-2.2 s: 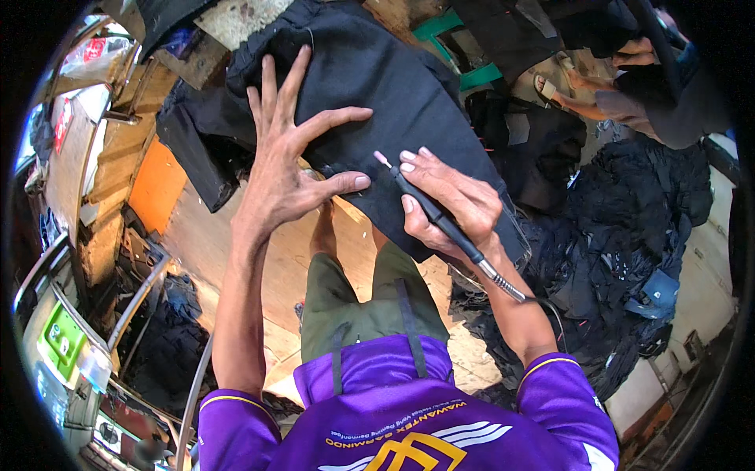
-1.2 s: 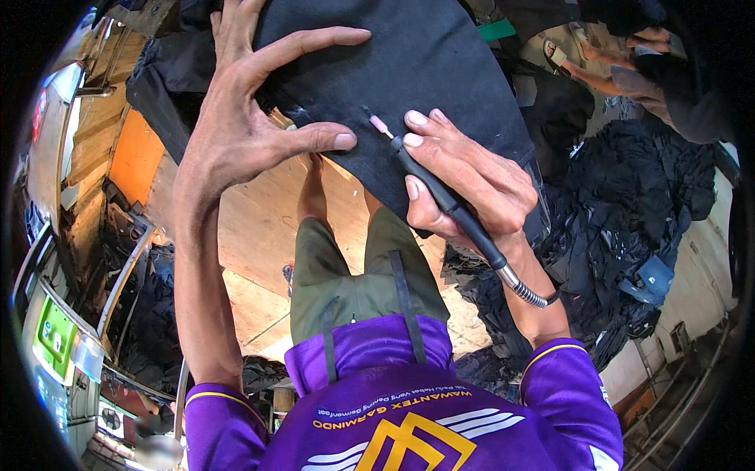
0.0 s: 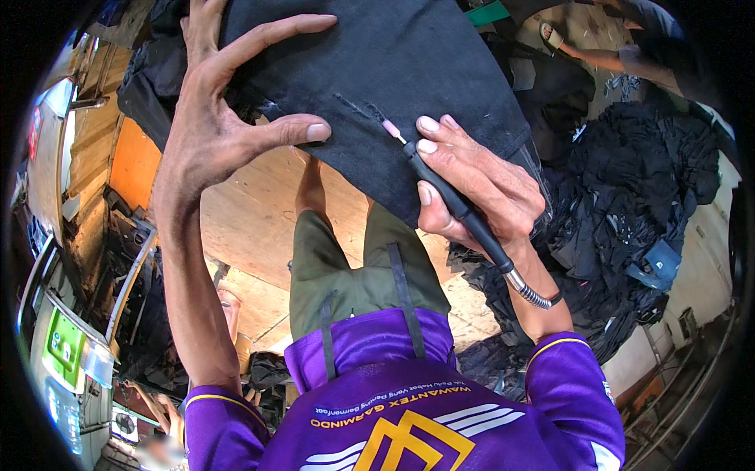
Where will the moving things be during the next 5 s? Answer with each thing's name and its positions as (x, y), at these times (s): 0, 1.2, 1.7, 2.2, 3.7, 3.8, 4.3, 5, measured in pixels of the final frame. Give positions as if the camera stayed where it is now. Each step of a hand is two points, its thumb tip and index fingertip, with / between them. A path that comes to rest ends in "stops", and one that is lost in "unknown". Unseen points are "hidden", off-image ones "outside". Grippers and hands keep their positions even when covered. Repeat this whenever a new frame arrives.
black rotary grinder handpiece with pink tip: (459, 206) (527, 218) (523, 200) (505, 242) (498, 252) (489, 258) (476, 261) (526, 224)
black denim shorts: (348, 59) (340, 46) (333, 39) (343, 62) (342, 98) (343, 97) (340, 89) (334, 82)
left hand: (317, 133)/(308, 33) (288, 72)/outside (408, 176)/(394, 167) (407, 185)/(381, 156) (389, 205)/(373, 180) (389, 205)/(373, 180) (387, 194)/(367, 171) (381, 181)/(366, 170)
right hand: (424, 176)/(423, 144) (504, 195)/(512, 156) (504, 168)/(513, 139) (482, 211)/(492, 191) (473, 223)/(483, 203) (467, 229)/(475, 209) (448, 235)/(449, 213) (504, 195)/(511, 168)

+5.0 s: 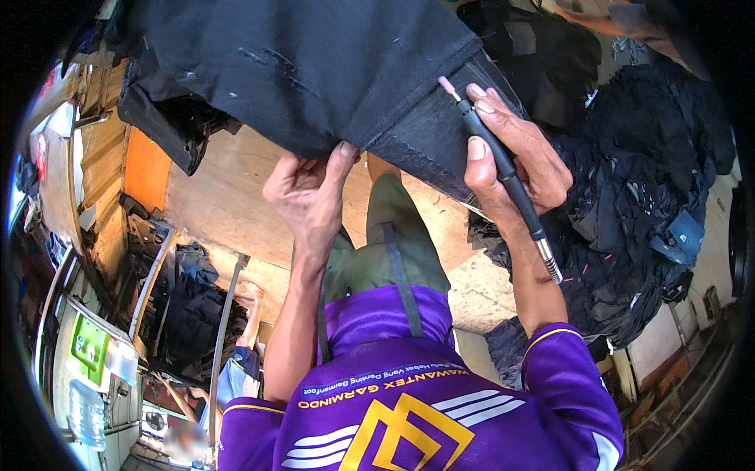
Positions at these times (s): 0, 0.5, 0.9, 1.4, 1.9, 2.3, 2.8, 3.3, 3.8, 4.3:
black rotary grinder handpiece with pink tip: (504, 168) (460, 204) (473, 194) (484, 180) (501, 166) (489, 177) (475, 192) (460, 206) (468, 199) (525, 162)
black denim shorts: (289, 57) (288, 56) (290, 53) (287, 54) (286, 53) (289, 57) (292, 60) (293, 63) (293, 62) (281, 40)
right hand: (473, 138)/(474, 104) (428, 178)/(420, 151) (439, 164)/(437, 134) (457, 148)/(460, 120) (472, 131)/(482, 100) (463, 146)/(466, 116) (443, 164)/(440, 134) (427, 183)/(416, 153) (433, 172)/(429, 143) (511, 132)/(517, 97)

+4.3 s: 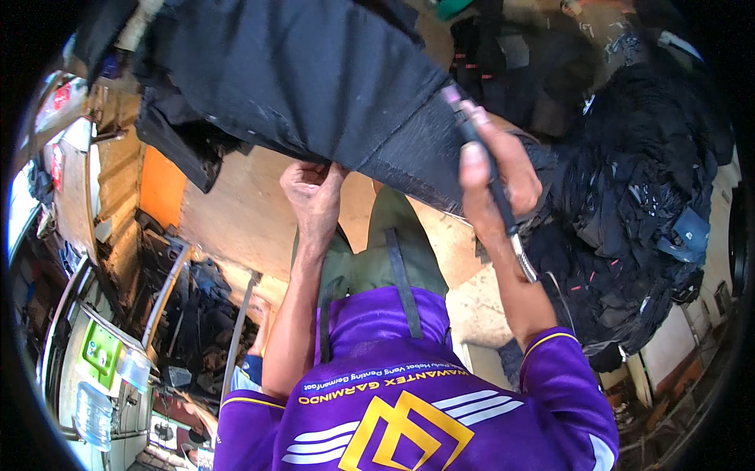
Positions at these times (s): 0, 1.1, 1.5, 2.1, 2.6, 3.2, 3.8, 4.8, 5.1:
black rotary grinder handpiece with pink tip: (490, 171) (546, 245) (545, 313) (423, 329) (406, 331) (528, 278) (552, 268) (515, 232) (545, 171)
black denim shorts: (283, 77) (459, 159) (459, 247) (139, 179) (183, 123) stops
black denim shorts: hidden hidden hidden hidden (502, 272) (574, 230) (632, 267) (572, 330) (558, 334)
left hand: (343, 157)/(333, 152) (443, 68)/(438, 88) (439, 246)/(439, 213) (122, 204)/(111, 194) (239, 218)/(237, 192) (508, 210)/(494, 183) (535, 219)/(529, 206) (456, 227)/(448, 214) (472, 199)/(461, 203)
right hand: (475, 145)/(479, 115) (561, 220)/(570, 217) (560, 284)/(564, 281) (413, 305)/(421, 292) (413, 312)/(419, 303) (537, 264)/(533, 259) (539, 248)/(560, 251) (519, 214)/(538, 214) (536, 153)/(553, 145)

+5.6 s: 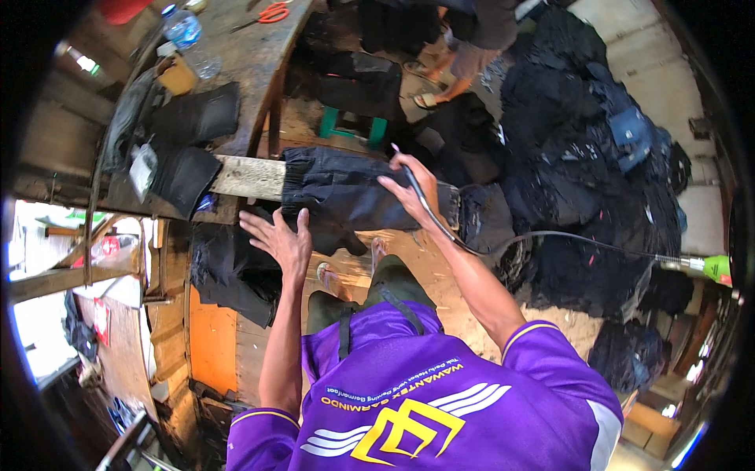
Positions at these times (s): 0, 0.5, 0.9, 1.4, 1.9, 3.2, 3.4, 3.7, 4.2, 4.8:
black rotary grinder handpiece with pink tip: (412, 180) (421, 184) (423, 168) (401, 192) (371, 215) (375, 209) (376, 208) (378, 205) (379, 201) (380, 199)
black denim shorts: (354, 194) (376, 184) (368, 194) (332, 167) (331, 166) (345, 169) stops
left hand: (307, 211)/(280, 212) (321, 195)/(286, 179) (350, 199)/(335, 171) (342, 207)/(332, 174) (338, 207)/(324, 170) (338, 205)/(316, 167) stops
right hand: (378, 177)/(389, 163) (394, 181)/(407, 164) (403, 152)/(400, 150) (382, 182)/(386, 171) (356, 211)/(355, 198) (362, 205)/(359, 191) (362, 204)/(360, 190) (363, 202)/(363, 187) (363, 198)/(366, 183) (362, 194)/(366, 183)

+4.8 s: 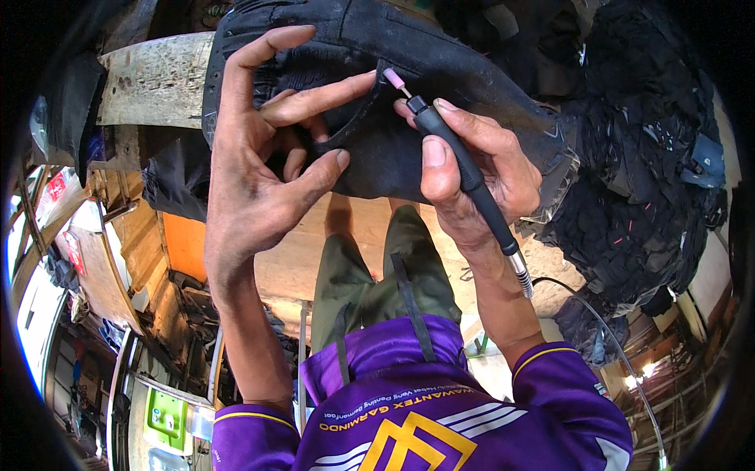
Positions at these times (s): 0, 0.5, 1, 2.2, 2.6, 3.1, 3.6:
black rotary grinder handpiece with pink tip: (466, 173) (484, 194) (516, 125) (516, 105) (479, 83) (497, 156) (450, 138)
black denim shorts: (389, 100) (389, 99) (384, 91) (392, 118) (343, 85) (338, 97) (358, 111)
left hand: (349, 156)/(297, 37) (343, 146)/(278, 47) (377, 138)/(274, 98) outside/(376, 17) (276, 50)/(248, 5) (341, 111)/(337, 39) (342, 115)/(333, 42)
right hand: (417, 140)/(438, 111) (453, 157)/(454, 126) (465, 111)/(510, 76) (465, 72)/(523, 40) (413, 68)/(476, 23) (441, 109)/(435, 78) (399, 115)/(394, 84)

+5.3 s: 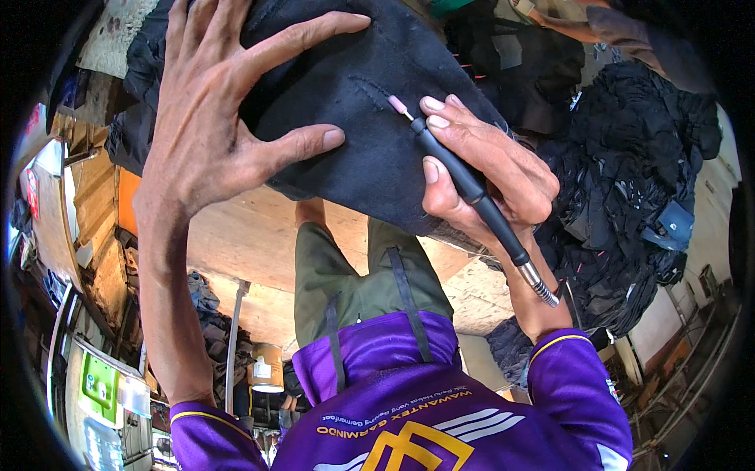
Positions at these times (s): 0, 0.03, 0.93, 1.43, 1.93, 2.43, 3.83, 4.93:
black rotary grinder handpiece with pink tip: (470, 188) (471, 187) (463, 161) (475, 181) (519, 128) (535, 117) (461, 243) (464, 240)
black denim shorts: (342, 106) (342, 106) (342, 106) (342, 106) (303, 82) (305, 114) (319, 143) (319, 113)
left hand: (340, 117)/(336, 24) (341, 120)/(338, 26) (338, 107)/(335, 12) (334, 101)/(325, 13) outside (369, 187)/(334, 146) (362, 192)/(320, 149) (347, 163)/(336, 149)
right hand: (426, 147)/(430, 114) (429, 151)/(434, 118) (424, 126)/(422, 88) (438, 146)/(445, 115) (452, 94)/(489, 76) (488, 75)/(493, 61) (430, 216)/(428, 196) (432, 217)/(428, 195)

